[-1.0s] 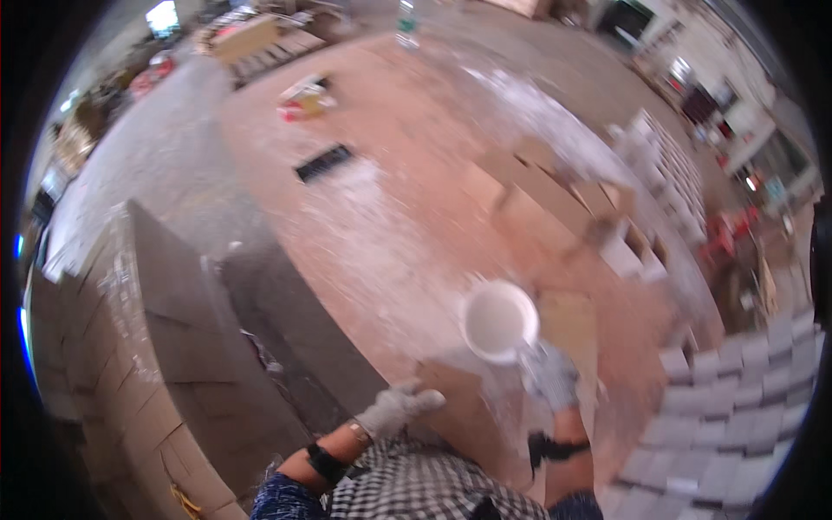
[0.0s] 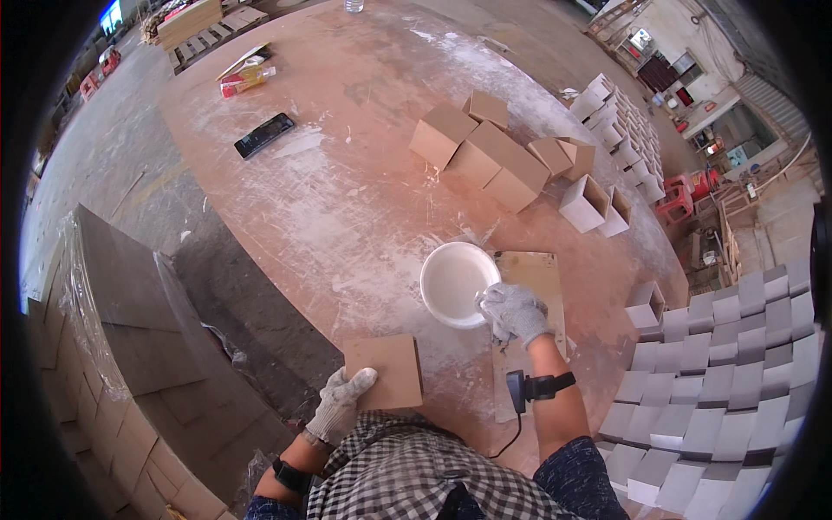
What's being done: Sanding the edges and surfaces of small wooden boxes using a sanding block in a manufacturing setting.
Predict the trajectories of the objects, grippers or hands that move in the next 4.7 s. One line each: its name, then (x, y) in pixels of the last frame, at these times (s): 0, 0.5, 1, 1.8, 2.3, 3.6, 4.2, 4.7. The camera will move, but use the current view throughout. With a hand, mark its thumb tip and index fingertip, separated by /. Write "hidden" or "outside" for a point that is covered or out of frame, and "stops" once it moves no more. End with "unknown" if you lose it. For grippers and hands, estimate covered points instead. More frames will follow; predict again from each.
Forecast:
small brown wooden box: (383, 372) (400, 356) (463, 365) (472, 381) (466, 378) (466, 378) (463, 374) (460, 372)
small grey sanding pad: (486, 303) (492, 333) (510, 377) (489, 406) (484, 409) (497, 379) (505, 382) (491, 370)
left hand: (370, 373)/(376, 365) (374, 356)/(384, 348) (433, 353)/(446, 354) (458, 371)/(451, 376) (445, 365)/(441, 365) (456, 357)/(459, 366) (447, 356)/(445, 365) (454, 355)/(463, 357)
right hand: (491, 309)/(484, 304) (505, 348)/(496, 340) (524, 391)/(523, 378) (487, 408)/(487, 403) (479, 420)/(486, 413) (494, 387)/(496, 378) (512, 380)/(502, 387) (492, 380)/(489, 368)

